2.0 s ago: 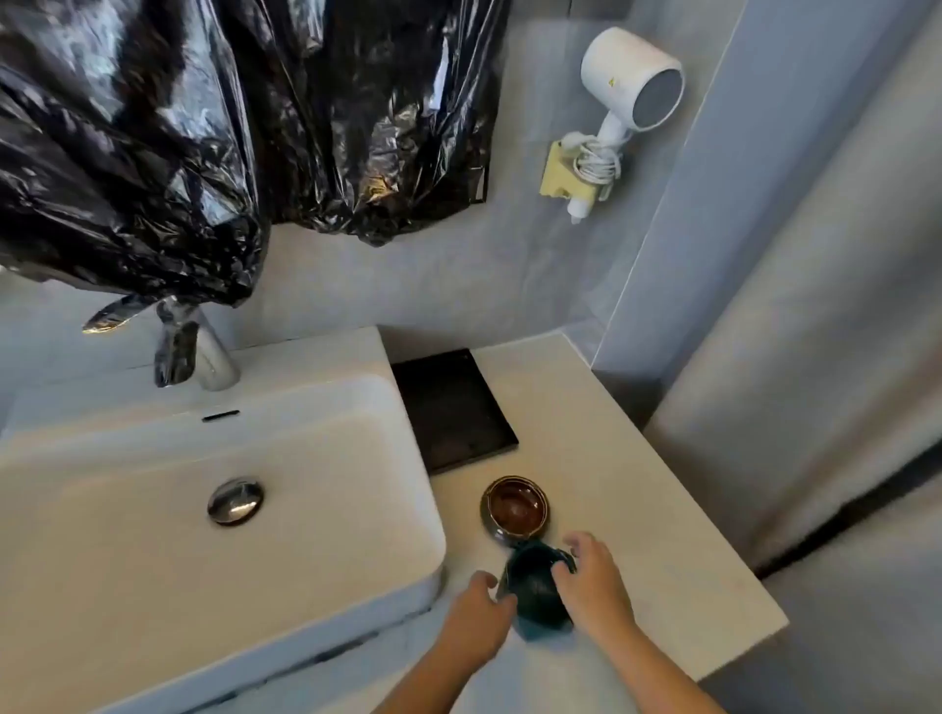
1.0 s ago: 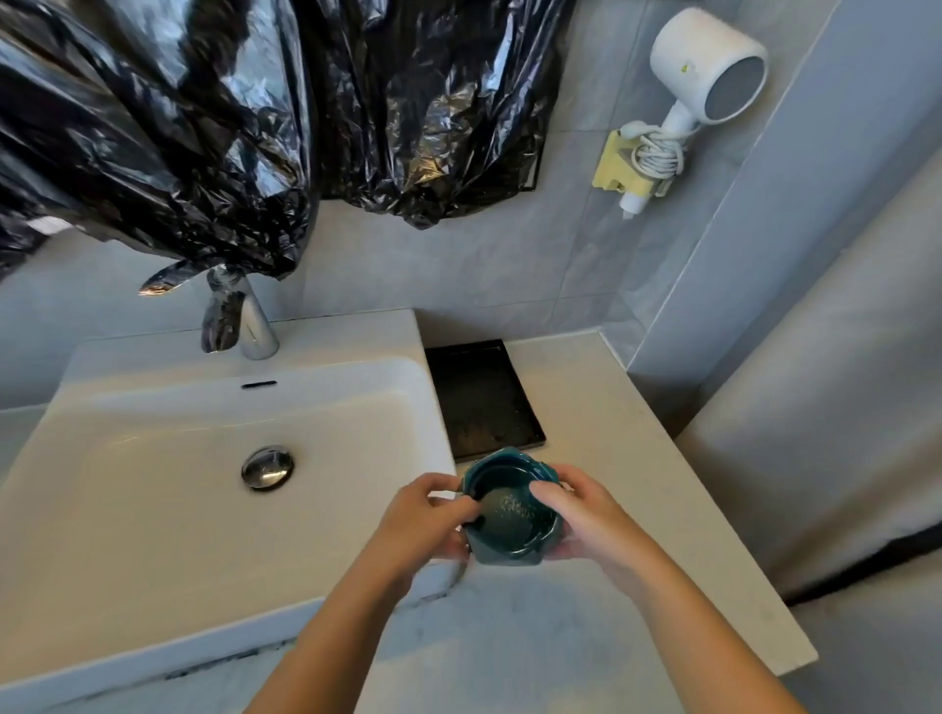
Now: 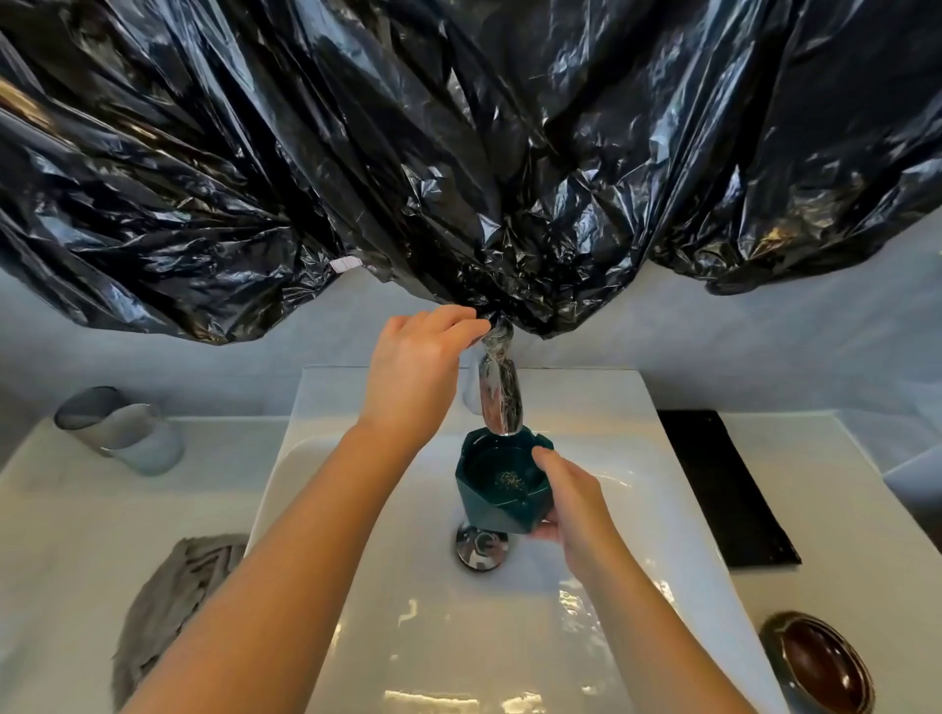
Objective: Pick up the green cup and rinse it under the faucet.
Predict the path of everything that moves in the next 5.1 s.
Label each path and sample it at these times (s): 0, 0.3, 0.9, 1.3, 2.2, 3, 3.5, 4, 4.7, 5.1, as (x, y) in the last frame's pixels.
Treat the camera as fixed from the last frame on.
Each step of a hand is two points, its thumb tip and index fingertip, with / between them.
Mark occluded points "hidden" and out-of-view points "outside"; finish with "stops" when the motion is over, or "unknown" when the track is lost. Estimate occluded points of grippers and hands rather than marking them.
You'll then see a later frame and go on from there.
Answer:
green faceted cup: (503, 478) (496, 478) (499, 479) (491, 489) (491, 491) (506, 508) (495, 488) (505, 499) (495, 502) (497, 496)
left hand: (437, 351)/(479, 326) (440, 336)/(485, 318) (435, 327)/(492, 312) (427, 451)/(436, 430) (499, 536)/(494, 528) (531, 543)/(527, 535) (520, 534)/(509, 525) (504, 546)/(486, 542) (514, 544)/(493, 536) (524, 535)/(520, 510)
right hand: (530, 452)/(524, 457) (522, 451)/(517, 454) (524, 452)/(521, 455) (516, 465)/(510, 467) (533, 461)/(513, 461) (535, 465)/(488, 478) (529, 474)/(487, 471) (538, 466)/(490, 469) (524, 475)/(475, 478) (529, 476)/(481, 472)

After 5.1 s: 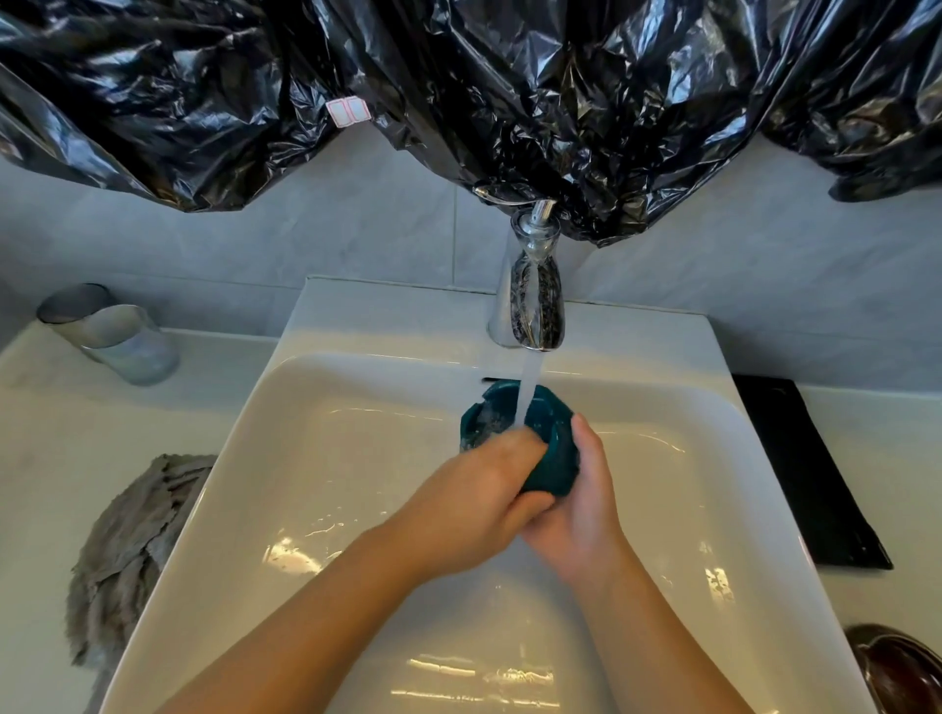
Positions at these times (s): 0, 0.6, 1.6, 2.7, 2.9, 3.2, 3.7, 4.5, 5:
green faceted cup: (520, 437) (525, 439) (523, 439) (527, 437) (521, 439) (506, 448) (519, 461) (520, 439) (518, 429)
left hand: (550, 489)/(547, 459) (531, 501)/(542, 490) (527, 504)/(541, 469) (537, 497)/(509, 487) (550, 486)/(520, 485) (459, 388)/(506, 417) (531, 436)/(543, 422) (534, 495)/(511, 494) (546, 473)/(533, 471)
right hand: (563, 418)/(503, 409) (569, 420)/(507, 410) (565, 416)/(504, 412) (579, 412)/(512, 406) (565, 416)/(498, 411) (547, 413)/(492, 413) (542, 407)/(503, 417) (571, 409)/(511, 405) (569, 416)/(509, 405)

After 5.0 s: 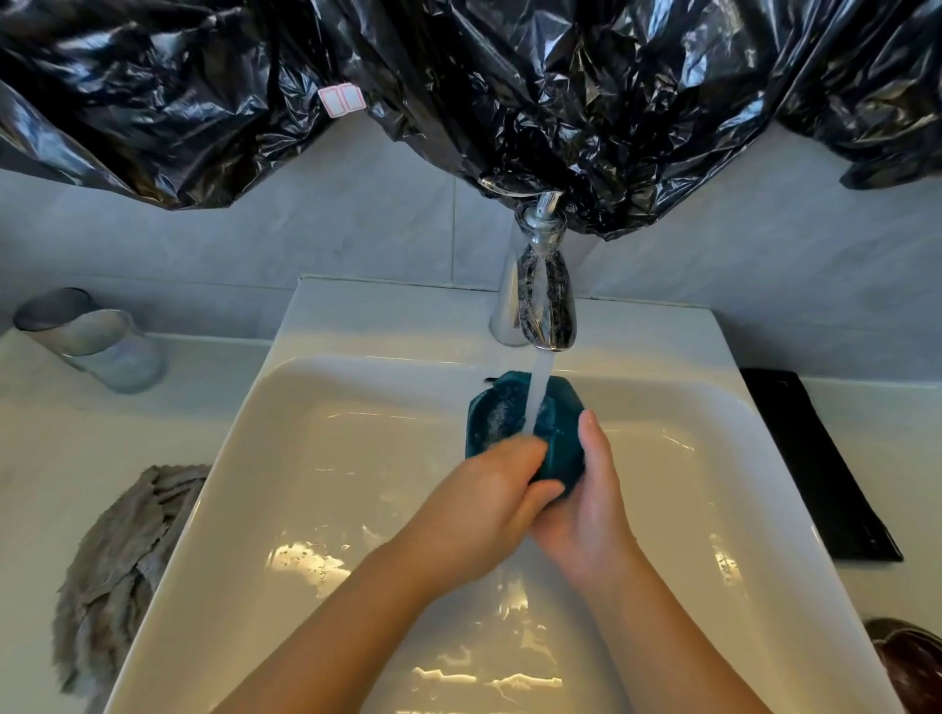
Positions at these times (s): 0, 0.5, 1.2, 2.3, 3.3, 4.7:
green faceted cup: (525, 431) (540, 427) (534, 466) (525, 451) (521, 440) (509, 429)
left hand: (557, 476)/(543, 474) (547, 461)/(530, 474) (535, 432)/(570, 443) (506, 391)/(546, 401) (508, 404)/(508, 397) (501, 504)/(510, 489)
right hand: (578, 416)/(515, 406) (569, 410)/(518, 399) (539, 439)/(536, 379) (547, 391)/(499, 412) (563, 403)/(534, 404) (519, 425)/(533, 391)

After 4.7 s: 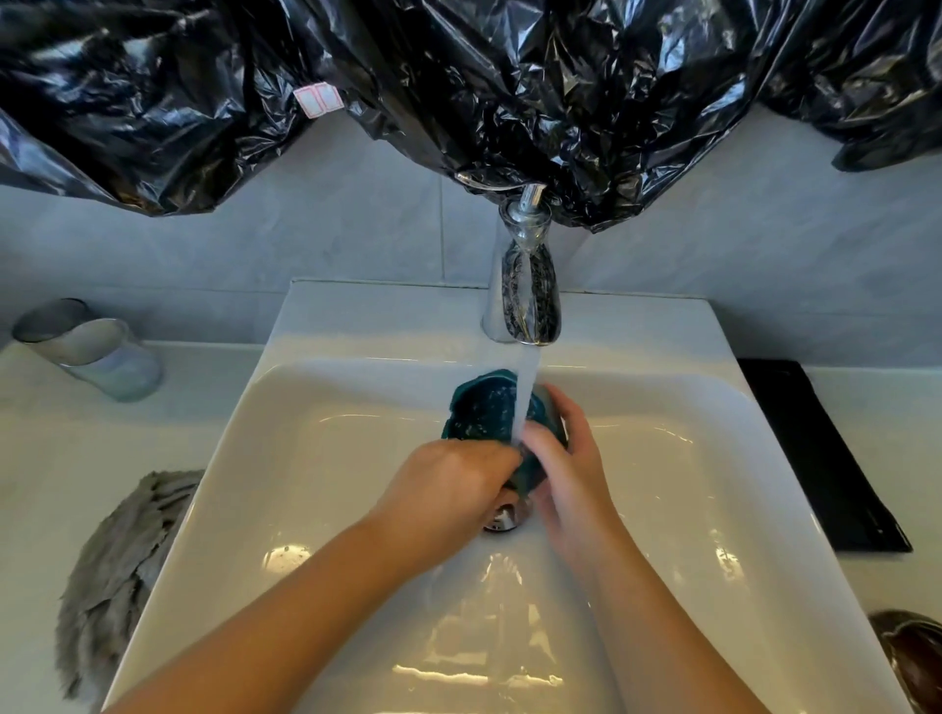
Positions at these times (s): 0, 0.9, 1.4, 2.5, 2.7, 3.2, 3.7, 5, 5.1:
green faceted cup: (502, 427) (512, 433) (514, 431) (512, 447) (520, 452) (513, 455) (512, 470) (498, 457) (496, 459)
left hand: (496, 503)/(504, 488) (491, 494)/(507, 489) (520, 499)/(527, 494) (524, 530)/(519, 510) (536, 522)/(557, 472) (535, 518)/(540, 488) (503, 527)/(526, 507) (434, 384)/(483, 409) (434, 396)/(478, 415)
right hand: (511, 423)/(525, 388) (531, 418)/(538, 389) (536, 421)/(536, 395) (537, 423)/(529, 401) (537, 432)/(531, 411) (540, 436)/(535, 412) (542, 433)/(532, 422) (533, 398)/(507, 418) (530, 394)/(503, 414)

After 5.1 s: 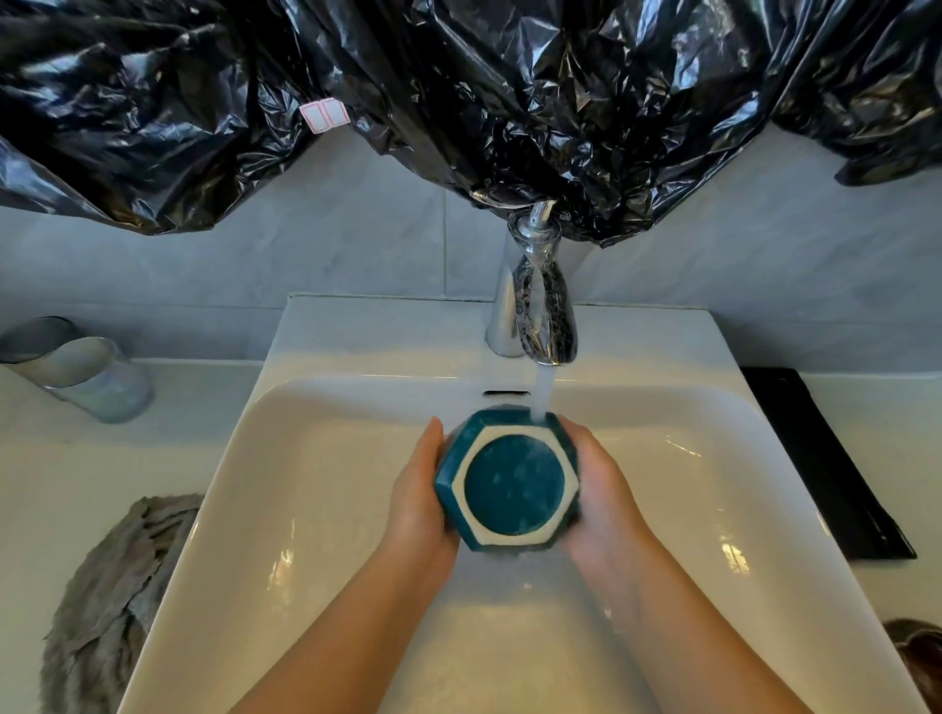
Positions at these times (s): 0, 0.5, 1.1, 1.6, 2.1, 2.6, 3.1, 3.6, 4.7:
green faceted cup: (508, 478) (524, 464) (537, 445) (548, 468) (526, 472) (520, 476) (525, 459) (519, 450) (517, 464)
left hand: (442, 414)/(488, 432) (464, 416)/(518, 427) (550, 452)/(565, 433) (541, 434)/(553, 439) (462, 419)/(510, 430) (469, 411)/(491, 434) (551, 466)/(509, 397) (482, 418)/(532, 446) (464, 427)/(468, 416)
right hand: (541, 411)/(515, 431) (576, 416)/(529, 420) (562, 424)/(518, 419) (576, 416)/(514, 424) (547, 437)/(508, 444) (563, 429)/(514, 440) (567, 415)/(513, 414) (550, 430)/(536, 463) (540, 446)/(513, 422)

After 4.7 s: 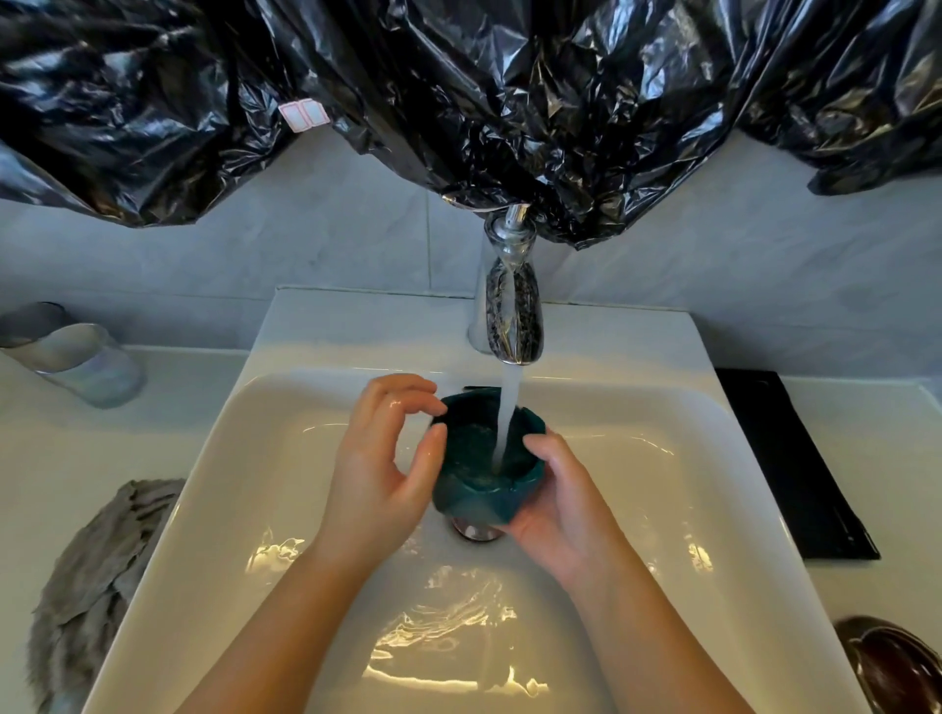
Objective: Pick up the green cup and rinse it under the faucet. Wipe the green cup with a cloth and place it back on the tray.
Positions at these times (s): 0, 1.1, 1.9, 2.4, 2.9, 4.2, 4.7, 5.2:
green faceted cup: (489, 458) (502, 458) (483, 457) (486, 460) (451, 479) (502, 483) (520, 469) (518, 460)
gray cloth: (96, 589) (96, 589) (96, 589) (96, 589) (96, 589) (442, 528) (492, 499) (515, 493)
chrome faucet lever: (473, 202) (463, 222) (453, 229) stops
left hand: (434, 421)/(440, 410) (454, 345)/(443, 244) (447, 466)/(451, 410) (444, 461)/(445, 403) (331, 460)/(303, 416) (445, 480)/(431, 414) (504, 567)/(493, 522) (535, 506)/(538, 469)
right hand: (511, 441)/(488, 417) (530, 439)/(507, 406) (483, 468)/(514, 404) (485, 468)/(520, 411) (486, 486)/(475, 481) (505, 455)/(515, 481) (526, 436)/(533, 468) (528, 433)/(481, 439)

